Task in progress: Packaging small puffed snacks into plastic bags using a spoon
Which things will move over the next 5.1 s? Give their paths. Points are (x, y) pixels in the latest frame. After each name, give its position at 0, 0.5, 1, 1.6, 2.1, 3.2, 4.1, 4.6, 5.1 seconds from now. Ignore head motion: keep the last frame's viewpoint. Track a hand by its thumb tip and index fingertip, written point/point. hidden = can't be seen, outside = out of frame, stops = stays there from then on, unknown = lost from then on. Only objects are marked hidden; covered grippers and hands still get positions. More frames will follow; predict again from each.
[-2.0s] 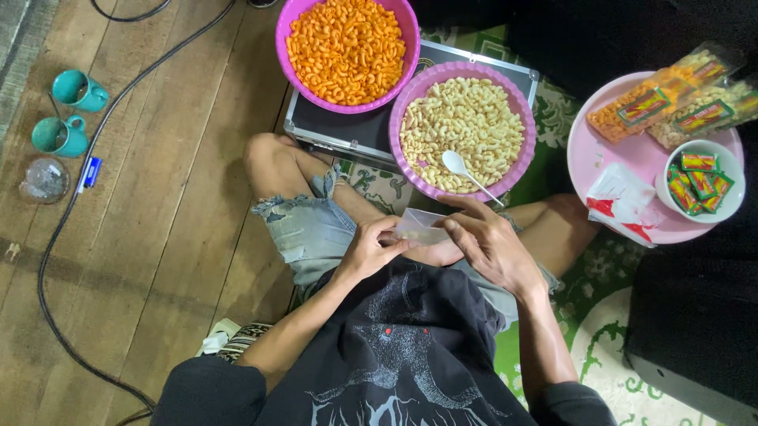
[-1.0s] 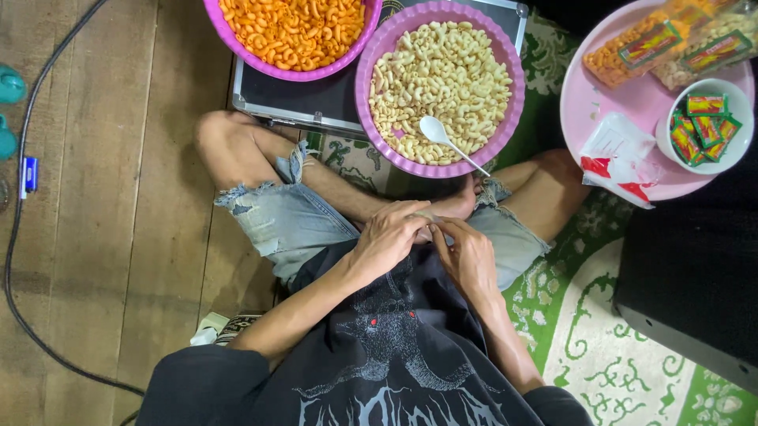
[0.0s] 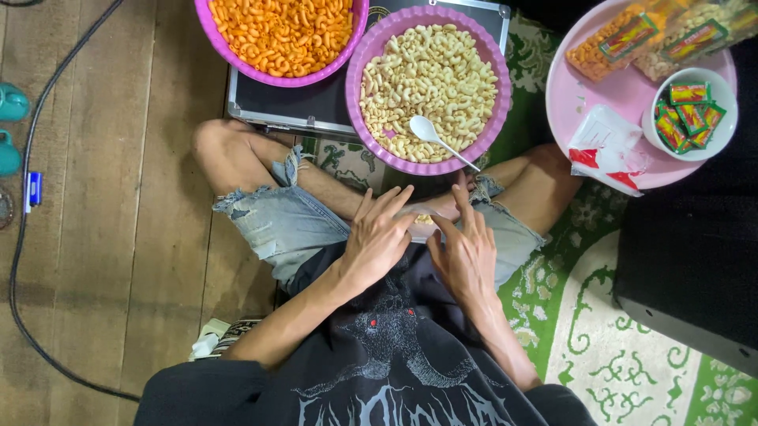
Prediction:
small clear plastic bag with pale snacks: (423, 224) (410, 228) (411, 229) (407, 223) (395, 212) (389, 211) (380, 206) (381, 200) (304, 153)
left hand: (404, 232)/(413, 219) (394, 234)/(399, 225) (394, 235)/(402, 226) (391, 225)/(396, 219) (397, 258)/(369, 171) (374, 223)/(381, 196) (382, 214)/(383, 188) (380, 208)/(381, 185) (326, 161)/(309, 158)
right hand: (438, 235)/(434, 222) (424, 238)/(418, 224) (429, 245)/(421, 227) (421, 231)/(409, 217) (421, 222)/(404, 201) (405, 246)/(405, 224) (400, 232)/(395, 204) (401, 224)/(394, 208) (451, 152)/(462, 144)

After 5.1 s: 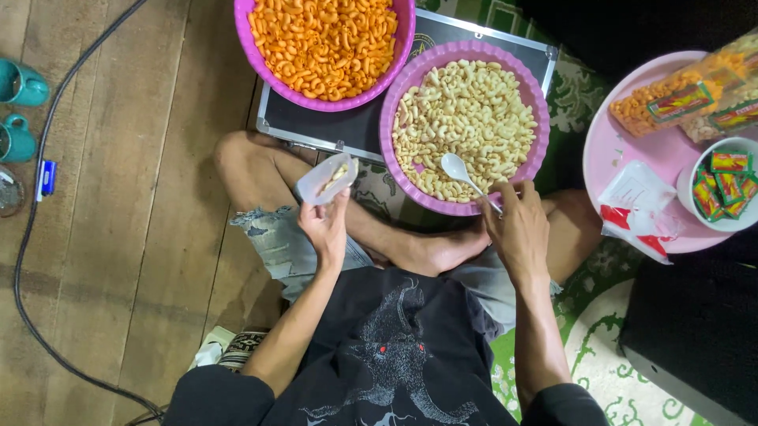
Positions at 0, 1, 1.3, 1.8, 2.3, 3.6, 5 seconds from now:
small clear plastic bag with pale snacks: (328, 180) (351, 177) (358, 173) (352, 171) (337, 175) (344, 177) (353, 175)
white plastic spoon: (468, 180) (538, 152) (505, 151) (502, 152) (412, 174) (428, 193) (436, 164)
left hand: (349, 191)/(332, 185) (367, 185)/(348, 178) (373, 181)/(354, 173) (365, 180)/(348, 169) (353, 183)/(333, 176) (361, 186)/(342, 178) (365, 183)/(348, 173)
right hand: (480, 200)/(493, 192) (559, 178)/(558, 171) (524, 172)/(521, 168) (524, 178)/(522, 171) (433, 191)/(432, 186) (458, 209)/(454, 205) (458, 186)/(457, 183)

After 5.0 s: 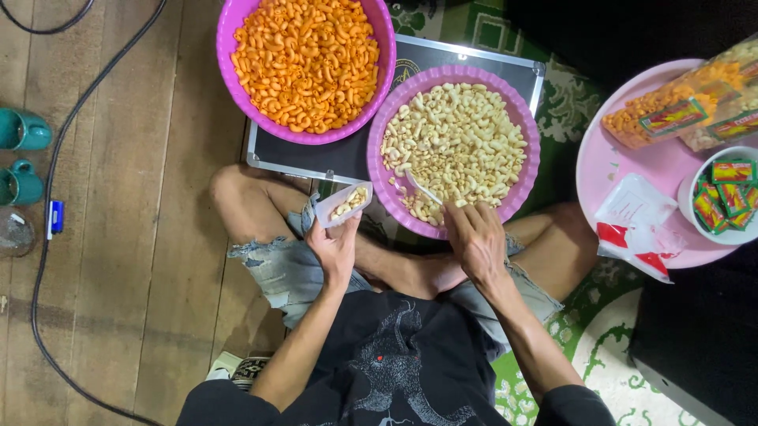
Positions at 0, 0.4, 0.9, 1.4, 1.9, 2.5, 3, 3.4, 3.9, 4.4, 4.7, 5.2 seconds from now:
small clear plastic bag with pale snacks: (343, 205) (344, 199) (358, 193) (368, 179) (366, 178) (367, 178) (360, 181) (352, 182) (357, 180) (371, 170) (382, 203) (360, 190)
white plastic spoon: (425, 191) (476, 184) (459, 181) (519, 168) (485, 169) (498, 179) (485, 191) (422, 199) (493, 181) (519, 176) (535, 176) (476, 182)
left hand: (356, 213)/(338, 203) (360, 207)/(341, 199) (373, 202)/(355, 193) (387, 190)/(369, 178) (383, 190)/(366, 177) (385, 191)/(367, 179) (380, 192)/(362, 180) (366, 190)/(348, 182) (373, 192)/(354, 182) (386, 190)/(373, 182) (395, 216)/(380, 203) (374, 200)/(358, 190)
right hand: (447, 212)/(447, 210) (499, 205)/(497, 207) (482, 195)/(480, 193) (542, 188)/(542, 186) (514, 193)/(512, 186) (496, 181)/(497, 177) (505, 212)/(504, 205) (431, 220)/(433, 219) (512, 196)/(507, 198) (545, 192)/(536, 192) (558, 187)/(558, 184) (476, 180)/(478, 176)

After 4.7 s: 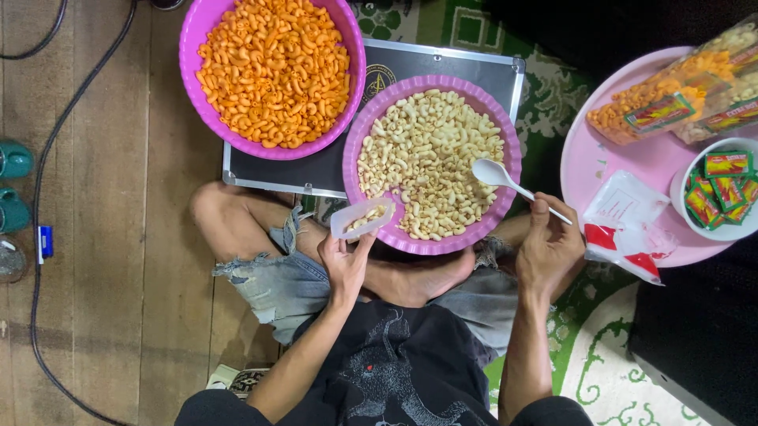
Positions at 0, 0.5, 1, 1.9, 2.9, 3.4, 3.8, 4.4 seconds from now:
small clear plastic bag with pale snacks: (361, 218) (337, 206) (339, 201) (338, 195) (348, 175) (348, 173) (345, 179) (326, 188)
white plastic spoon: (514, 186) (455, 193) (468, 141) (445, 135) (486, 109) (444, 175) (461, 187) (426, 233)
left hand: (375, 231)/(359, 217) (352, 216)/(335, 206) (351, 214)/(334, 205) (352, 206)/(325, 188) (366, 183)/(339, 162) (364, 185)/(334, 163) (364, 189)/(333, 168) (343, 196)/(314, 181)
right hand: (538, 196)/(538, 193) (454, 191)/(457, 187) (483, 169)/(479, 158) (462, 164)/(453, 153) (495, 110)/(488, 107) (460, 210)/(452, 200) (479, 214)/(473, 205) (438, 250)/(439, 246)

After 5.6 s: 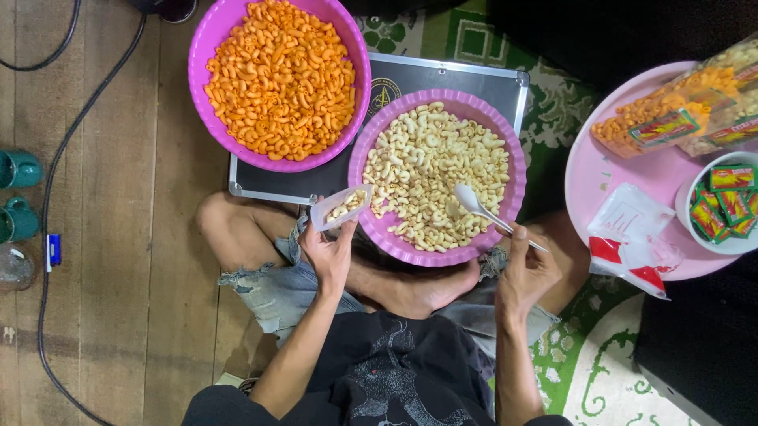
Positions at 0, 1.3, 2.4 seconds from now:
white plastic spoon: (489, 215) (437, 173) (485, 183)
left hand: (355, 218)/(324, 200) (362, 212)/(338, 197) (369, 216)/(337, 195)
right hand: (519, 226)/(510, 229) (452, 201)/(444, 190) (506, 192)/(504, 183)

